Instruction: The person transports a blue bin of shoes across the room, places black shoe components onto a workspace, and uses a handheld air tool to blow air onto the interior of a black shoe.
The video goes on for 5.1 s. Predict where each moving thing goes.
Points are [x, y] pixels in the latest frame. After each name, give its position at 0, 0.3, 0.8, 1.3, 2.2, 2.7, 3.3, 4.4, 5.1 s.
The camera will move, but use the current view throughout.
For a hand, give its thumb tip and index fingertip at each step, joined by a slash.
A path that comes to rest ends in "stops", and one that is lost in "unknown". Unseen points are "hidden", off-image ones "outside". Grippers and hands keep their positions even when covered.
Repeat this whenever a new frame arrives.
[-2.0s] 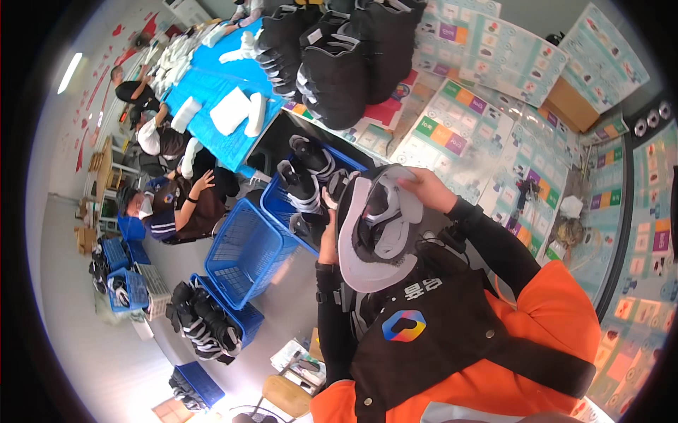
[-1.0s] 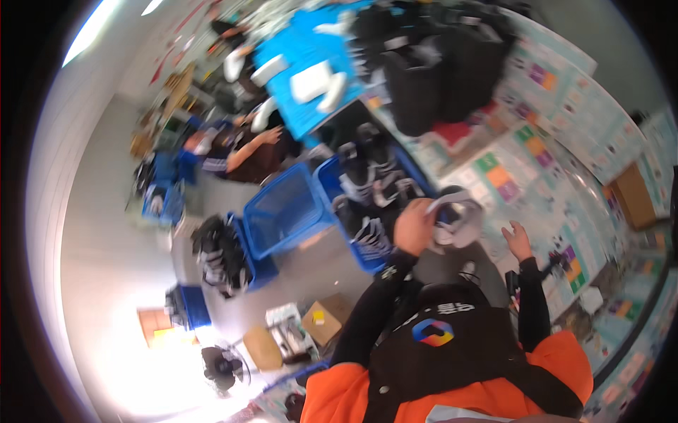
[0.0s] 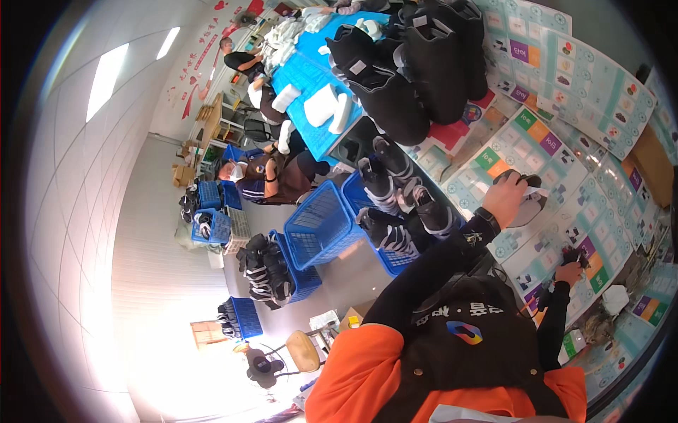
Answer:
black and grey shoe upper: [523, 198] [525, 177] [509, 204] [501, 211] stops
left hand: [516, 198]/[521, 189] [504, 195]/[512, 180] [475, 230]/[476, 212] [418, 260]/[416, 250] [374, 293]/[374, 288] [377, 289]/[376, 283] [353, 285]/[338, 262] [347, 288]/[344, 276] [358, 285]/[359, 286]
right hand: [564, 269]/[575, 267] [563, 263]/[576, 262] [546, 245]/[551, 234] [491, 225]/[491, 218] [395, 238]/[394, 237] [396, 237]/[395, 236] [334, 280]/[324, 263] [326, 295]/[307, 298] [329, 310]/[339, 292]

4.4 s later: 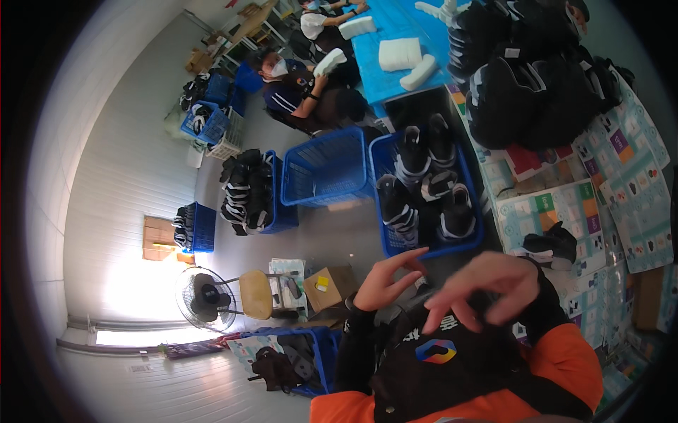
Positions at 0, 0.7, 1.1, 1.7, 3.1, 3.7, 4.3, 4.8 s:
left hand: [417, 272]/[422, 255] [443, 277]/[442, 279] [452, 278]/[459, 262] [465, 282]/[465, 278] [454, 289]/[452, 272] [468, 268]/[447, 274] [575, 273]/[576, 270] outside/[490, 422]
right hand: [499, 313]/[445, 303] [446, 320]/[463, 296] [450, 321]/[467, 300] [463, 333]/[471, 319] [453, 327]/[464, 326] [494, 353]/[475, 365] [551, 233]/[549, 246] [571, 254]/[564, 262]

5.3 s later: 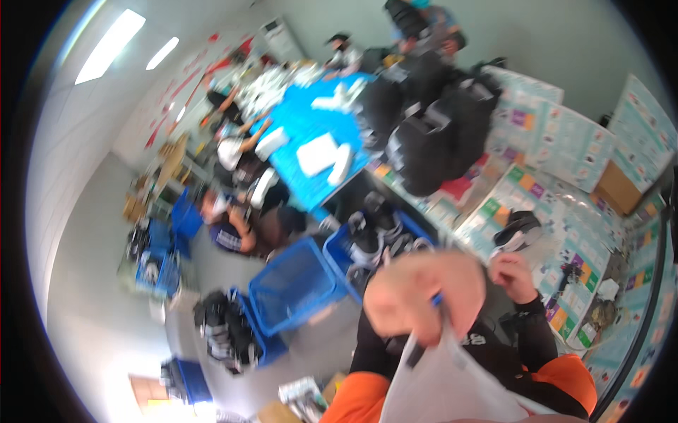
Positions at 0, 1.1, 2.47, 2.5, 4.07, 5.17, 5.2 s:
black and grey shoe upper: [517, 233] [517, 233] [517, 233] [517, 233] [546, 218] [550, 205] [551, 205]
handheld air spray gun: [569, 273] [569, 273] [569, 273] [569, 273] [575, 284] [570, 253] [571, 254]
left hand: [429, 339]/[420, 352] [283, 384]/[338, 388] [487, 267]/[484, 263] [484, 268]/[479, 263] [541, 220]/[539, 213] [572, 201]/[563, 197] [573, 202]/[563, 198]
right hand: [497, 263]/[496, 277] [444, 281]/[446, 292] [495, 213]/[506, 246] [492, 217]/[502, 245] [572, 284]/[582, 281] [575, 255]/[571, 253] [576, 254]/[572, 253]

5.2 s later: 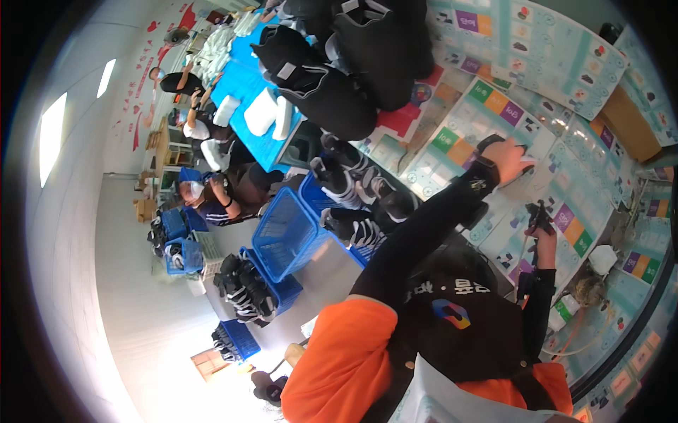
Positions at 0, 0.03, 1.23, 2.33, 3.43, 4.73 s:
black and grey shoe upper: [506, 157] [508, 157] [540, 154] [531, 152] [522, 151] [506, 171]
handheld air spray gun: [539, 218] [541, 219] [539, 183] [530, 175] [521, 181] [545, 227]
left hand: [530, 164]/[518, 154] [532, 165]/[519, 156] [547, 143]/[540, 136] [539, 149]/[531, 139] [531, 150]/[528, 139] [487, 194]/[481, 189]
right hand: [536, 232]/[533, 226] [537, 231]/[534, 226] [546, 194]/[543, 194] [540, 184]/[538, 186] [530, 191]/[528, 191] [541, 241]/[540, 231]

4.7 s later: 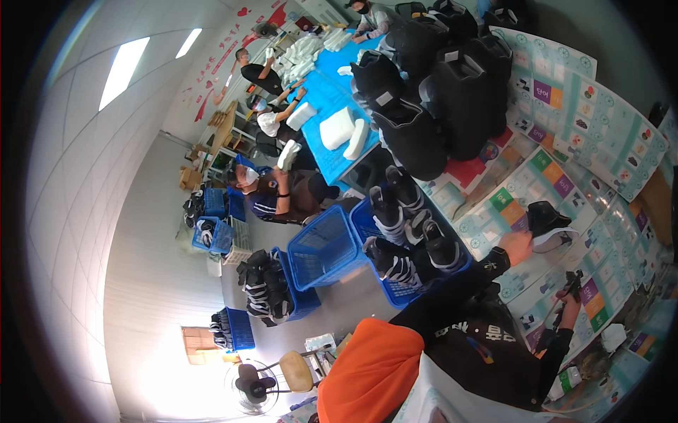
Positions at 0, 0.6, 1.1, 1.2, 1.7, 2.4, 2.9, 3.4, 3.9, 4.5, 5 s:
black and grey shoe upper: [549, 227] [539, 227] [538, 237] [529, 240] [529, 240] [553, 210] [553, 212] [554, 211] [554, 211] [553, 211] [550, 215]
handheld air spray gun: [571, 286] [575, 276] [574, 289] [574, 289] [569, 283] [576, 247] [567, 241] [573, 239] [573, 244] [570, 244] [562, 242]
left hand: [531, 243]/[527, 238] [534, 226]/[531, 220] [531, 226]/[530, 207] [500, 197]/[510, 189] [387, 193]/[422, 175] [557, 214]/[561, 200] [564, 205]/[565, 196] [563, 206]/[564, 196] [562, 207]/[563, 196] [583, 202]/[583, 181] [580, 196]/[581, 190]
right hand: [567, 295]/[567, 287] [569, 288]/[567, 282] [568, 300]/[567, 293] [569, 302]/[569, 293] [564, 296]/[564, 287] [573, 258]/[573, 252] [568, 250]/[566, 247] [571, 247]/[571, 244] [570, 254]/[569, 251] [567, 255]/[567, 252] [560, 250]/[559, 246]

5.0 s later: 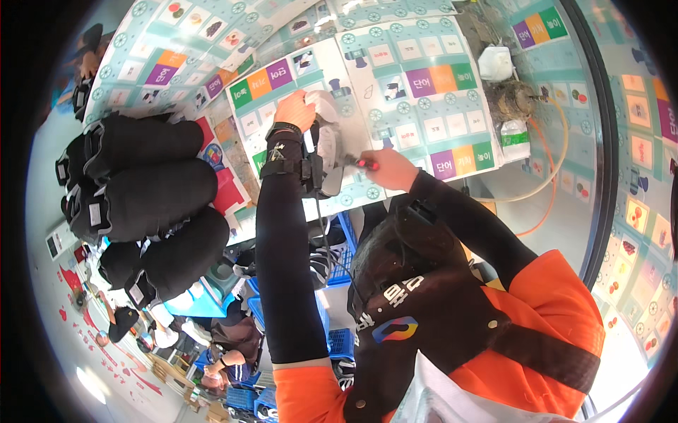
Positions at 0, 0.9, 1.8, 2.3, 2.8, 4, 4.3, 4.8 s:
black and grey shoe upper: [324, 145] [334, 210] [323, 204] [322, 206] [310, 176] [319, 205] [312, 205] [319, 209]
handheld air spray gun: [360, 163] [391, 209] [405, 193] [408, 195] [370, 170] [355, 195] [350, 194] [360, 195]
left hand: [311, 104]/[305, 96] [330, 187]/[326, 184] [335, 207]/[320, 201] [343, 210]/[327, 210] [299, 184]/[292, 183] [325, 248]/[312, 239] [323, 253]/[309, 243] [327, 258]/[316, 249]
right hand: [369, 173]/[364, 169] [407, 219]/[395, 215] [420, 201]/[405, 198] [420, 204]/[409, 200] [387, 187]/[380, 176] [367, 201]/[369, 198] [362, 199]/[364, 196] [369, 204]/[374, 201]

